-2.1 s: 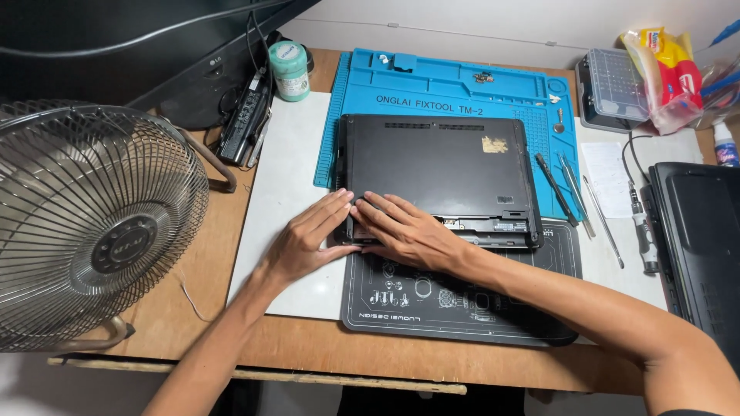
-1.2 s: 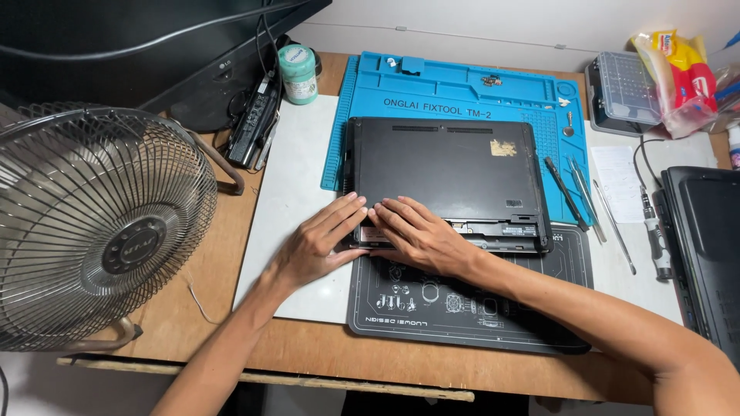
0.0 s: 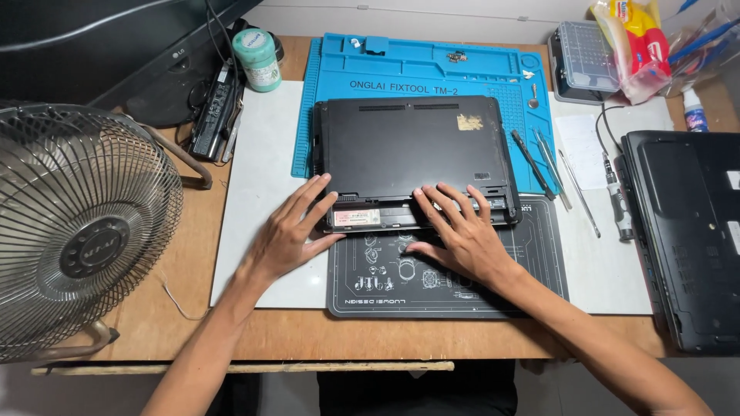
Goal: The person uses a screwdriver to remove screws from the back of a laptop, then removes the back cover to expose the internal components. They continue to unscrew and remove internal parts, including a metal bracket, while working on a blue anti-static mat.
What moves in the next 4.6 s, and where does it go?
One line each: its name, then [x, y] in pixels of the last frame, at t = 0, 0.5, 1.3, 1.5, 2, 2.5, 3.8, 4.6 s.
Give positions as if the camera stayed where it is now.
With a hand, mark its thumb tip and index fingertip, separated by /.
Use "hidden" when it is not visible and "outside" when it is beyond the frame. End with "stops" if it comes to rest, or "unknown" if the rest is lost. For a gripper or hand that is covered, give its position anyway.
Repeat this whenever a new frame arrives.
black laptop back cover: [414, 148] [412, 149] [413, 144] [420, 129] [486, 124] [648, 190] [725, 218] [725, 218]
left hand: [341, 235]/[340, 196] [338, 192]/[319, 155] [352, 158]/[342, 123] [349, 156]/[317, 112] [394, 118]/[376, 72] [592, 145]/[579, 117] [587, 145]/[596, 131] [323, 150]/[326, 135]
right hand: [409, 246]/[414, 193] [500, 118]/[505, 100] [486, 95]/[484, 87] [505, 86]/[509, 55] [593, 187]/[622, 182] [657, 290]/[638, 280] [587, 170]/[589, 165] [508, 146]/[509, 142]

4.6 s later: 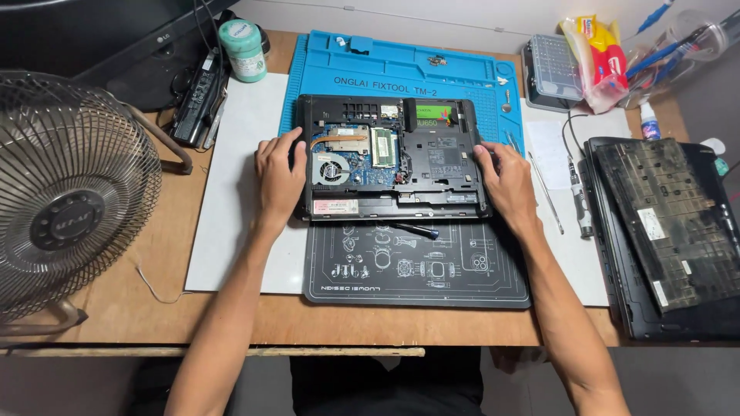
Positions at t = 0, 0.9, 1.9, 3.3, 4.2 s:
left hand: [300, 143]/[304, 129] [308, 145]/[307, 132] [303, 141]/[307, 134] [314, 143]/[308, 133] [316, 144]/[309, 133]

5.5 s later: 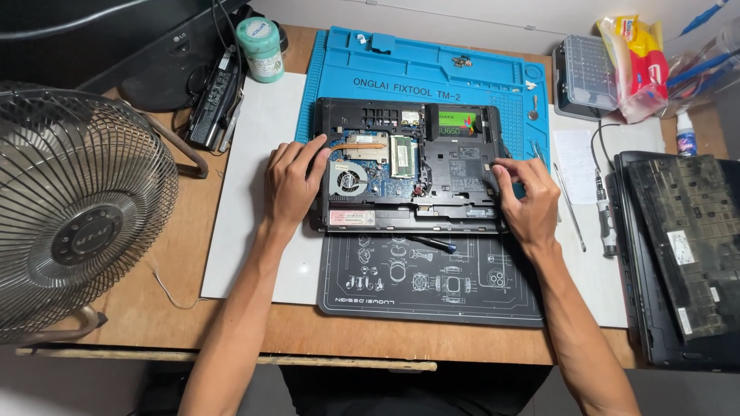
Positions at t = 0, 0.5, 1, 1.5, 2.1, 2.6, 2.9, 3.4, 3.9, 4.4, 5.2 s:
black screwdriver with blue cap: [430, 243] [430, 243] [430, 243] [423, 240] [417, 244] [450, 264] [460, 201] [402, 207] [400, 209] [397, 210] [400, 199]
left hand: [327, 152]/[325, 140] [329, 152]/[327, 143] [330, 152]/[325, 145] [329, 152]/[325, 146] [329, 152]/[326, 146] [330, 153]/[327, 146] [330, 153]/[327, 146] [332, 154]/[329, 147] [336, 158]/[334, 151] [359, 180]/[361, 172] [378, 227]/[371, 215]
right hand: [496, 167]/[495, 163] [478, 183]/[475, 181] [477, 184]/[474, 183] [443, 231]/[458, 238] [440, 254]/[444, 248] [465, 272]/[464, 261] [472, 206]/[478, 189] [405, 209]/[428, 185] [402, 212]/[418, 192] [391, 214]/[412, 196] [401, 203]/[422, 181]

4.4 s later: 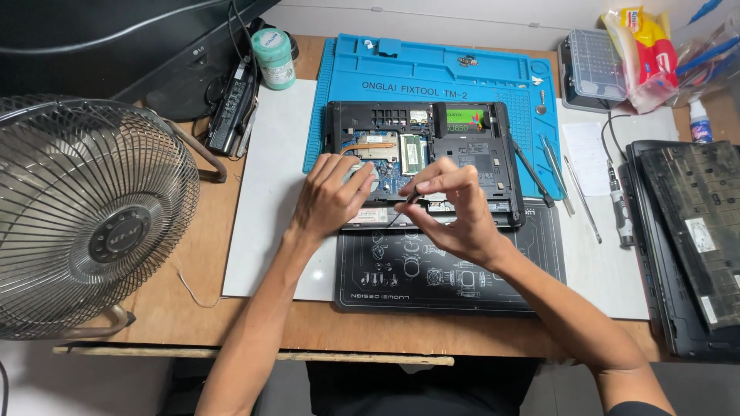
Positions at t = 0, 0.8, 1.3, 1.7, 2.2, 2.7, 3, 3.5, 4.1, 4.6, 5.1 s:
black laptop with green SSD: [422, 165] [422, 165] [422, 165] [422, 165] [422, 165] [422, 165] [422, 165] [419, 167] [418, 171] [413, 178] [414, 177]
black screwdriver with blue cap: [409, 202] [412, 192] [406, 189] [410, 194] [406, 190] [418, 164] [497, 129] [522, 166] [520, 178] [521, 181] [505, 176]
left hand: [371, 177]/[373, 169] [391, 222]/[384, 211] [389, 228]/[385, 216] [390, 231]/[385, 219] [392, 232]/[386, 219] [393, 215]/[384, 210] [377, 179]/[369, 181] [326, 158]/[329, 167] [317, 159]/[325, 168] [306, 159]/[311, 170] [323, 152]/[315, 155]
right hand: [403, 205]/[423, 185] [413, 194]/[433, 171] [413, 185]/[425, 166] [416, 194]/[432, 173] [410, 197]/[422, 166] [427, 166]/[448, 130] [500, 126]/[532, 86] [502, 167]/[520, 163] [506, 169]/[518, 188] [501, 177]/[516, 201] [487, 171]/[504, 168]

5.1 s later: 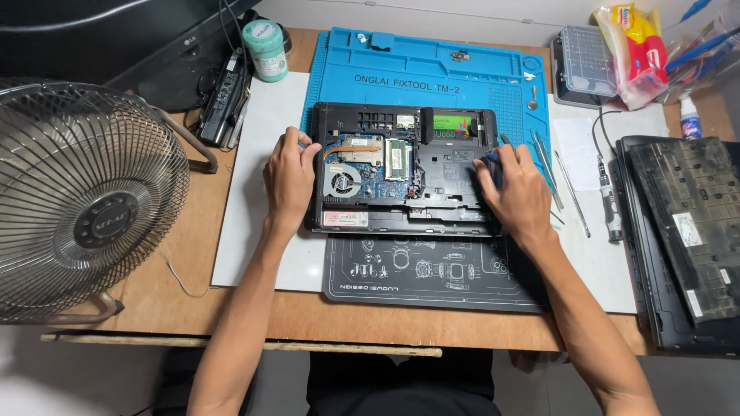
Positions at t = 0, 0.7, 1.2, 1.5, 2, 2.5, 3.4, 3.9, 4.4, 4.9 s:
black screwdriver with blue cap: [495, 169] [501, 169] [500, 170] [502, 167] [508, 174] [580, 145] [567, 155] [568, 160] [567, 161] [581, 135]
left hand: [314, 142]/[306, 145] [342, 93]/[348, 95] [366, 91]/[368, 94] [348, 86]/[358, 96] [361, 90]/[363, 94] [296, 120]/[296, 113] [310, 138]/[301, 138] [302, 145]/[293, 158] [299, 159]/[287, 172] [289, 140]/[283, 142]
right hand: [477, 164]/[494, 161] [486, 163]/[495, 160] [485, 165]/[492, 161] [490, 165]/[495, 160] [500, 163]/[494, 150] [575, 146]/[575, 142] [557, 157]/[566, 173] [548, 166]/[558, 174] [549, 171]/[558, 172] [572, 140]/[582, 138]

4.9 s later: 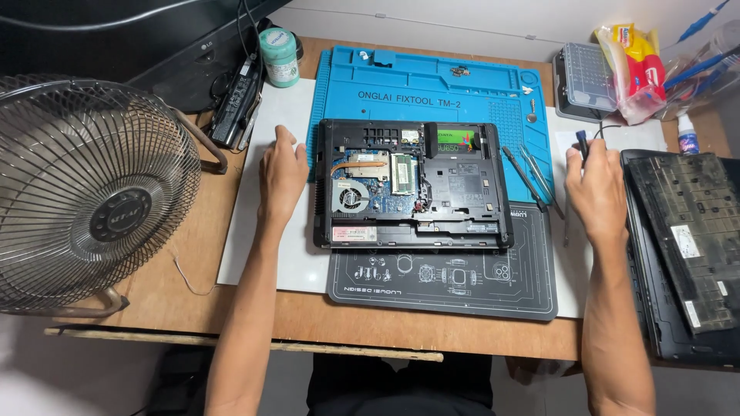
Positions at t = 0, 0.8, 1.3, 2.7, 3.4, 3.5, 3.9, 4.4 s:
black screwdriver with blue cap: [583, 148] [409, 120] [425, 109] [493, 218] [489, 230] stops
left hand: [298, 144]/[292, 146] [357, 113]/[361, 106] [358, 109]/[360, 109] [421, 203]/[422, 205] [430, 218]/[430, 219] [430, 218]/[430, 220] [441, 229]/[434, 232] [445, 233]/[444, 229]
right hand: [574, 152]/[584, 151] [415, 129]/[414, 122] [431, 117]/[435, 106] [495, 218]/[530, 192] [493, 232]/[517, 225] [493, 227]/[512, 218] [496, 226]/[525, 216] [495, 226]/[525, 213]

